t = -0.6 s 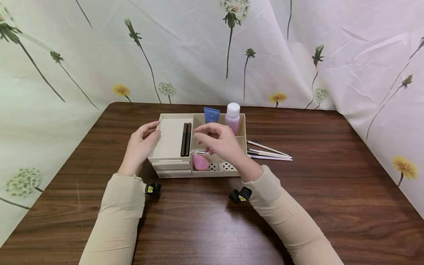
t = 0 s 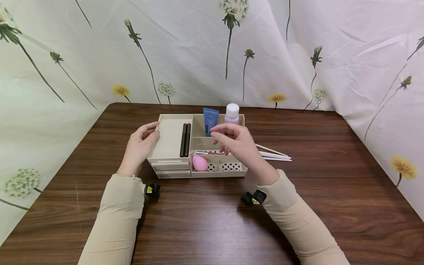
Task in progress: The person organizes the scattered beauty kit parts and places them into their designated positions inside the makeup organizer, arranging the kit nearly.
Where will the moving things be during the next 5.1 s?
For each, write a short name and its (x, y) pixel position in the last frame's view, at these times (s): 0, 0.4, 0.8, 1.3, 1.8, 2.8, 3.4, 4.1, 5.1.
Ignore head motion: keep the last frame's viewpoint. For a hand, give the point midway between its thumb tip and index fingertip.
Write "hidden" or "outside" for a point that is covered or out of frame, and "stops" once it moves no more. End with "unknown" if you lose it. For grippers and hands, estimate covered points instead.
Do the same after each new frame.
slim white makeup brush: (268, 149) (268, 149) (268, 149) (268, 149) (268, 149) (268, 149) (268, 149) (266, 146) (269, 135)
right hand: (204, 134) (216, 130) (227, 123) (241, 117) (249, 119) (254, 133) (255, 143) (257, 146) (256, 134)

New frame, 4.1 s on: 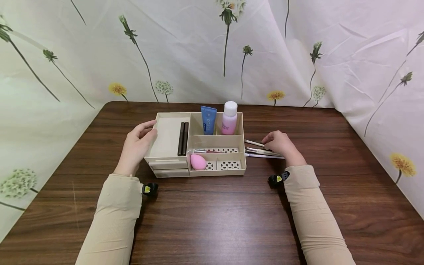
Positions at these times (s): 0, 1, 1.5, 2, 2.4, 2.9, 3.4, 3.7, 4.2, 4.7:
slim white makeup brush: (264, 146) (267, 134) (270, 121) (267, 118) (264, 117) (260, 119) (253, 123) (249, 125) (242, 130) (227, 134)
right hand: (255, 144) (255, 132) (257, 117) (254, 112) (253, 110) (249, 110) (242, 114) (238, 115) (229, 120) (214, 124)

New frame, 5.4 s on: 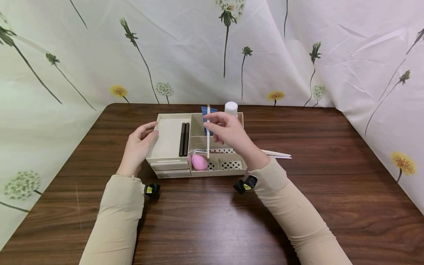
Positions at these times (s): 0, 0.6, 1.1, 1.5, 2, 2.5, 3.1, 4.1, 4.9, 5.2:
slim white makeup brush: (208, 131) (194, 134) (184, 134) (180, 135) (169, 137) stops
right hand: (195, 122) (181, 124) (171, 125) (168, 127) (168, 128) (171, 129) (188, 129) (221, 131) (245, 129) (249, 132)

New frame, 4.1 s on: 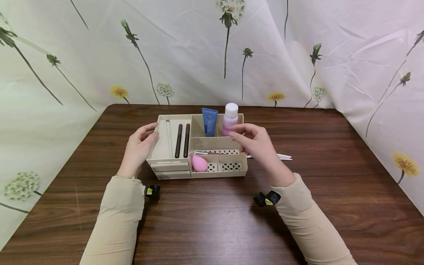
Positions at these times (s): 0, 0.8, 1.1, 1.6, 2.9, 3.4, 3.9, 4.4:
white makeup brush with silver ferrule: (282, 156) (282, 156) (282, 156) (282, 156) (266, 154) (266, 154) (266, 155) (271, 149)
right hand: (222, 132) (245, 131) (249, 133) (250, 143) (254, 156) (254, 157) (254, 157) (256, 149)

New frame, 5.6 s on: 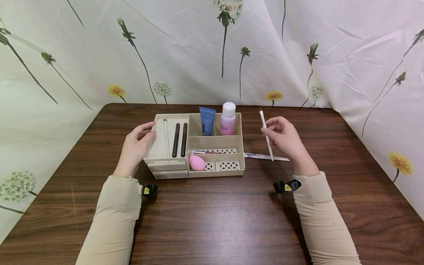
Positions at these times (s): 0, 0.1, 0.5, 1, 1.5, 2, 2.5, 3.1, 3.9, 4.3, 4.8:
white makeup brush with silver ferrule: (267, 136) (266, 135) (259, 136) (245, 138) (235, 140) (219, 139) (200, 139) (185, 135) (180, 134) stops
right hand: (256, 127) (256, 127) (247, 129) (233, 130) (222, 131) (206, 131) (186, 131) (171, 127) stops

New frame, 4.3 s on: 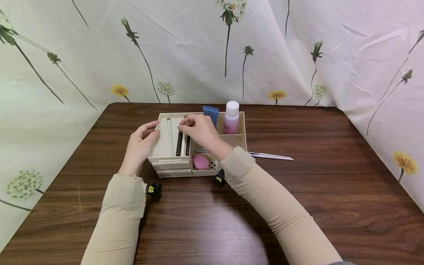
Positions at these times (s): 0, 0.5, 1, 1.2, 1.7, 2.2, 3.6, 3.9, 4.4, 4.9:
right hand: (171, 126) (173, 126) (178, 127) (182, 129) (196, 133) (213, 136) (253, 132) (254, 135) (255, 140) (253, 147)

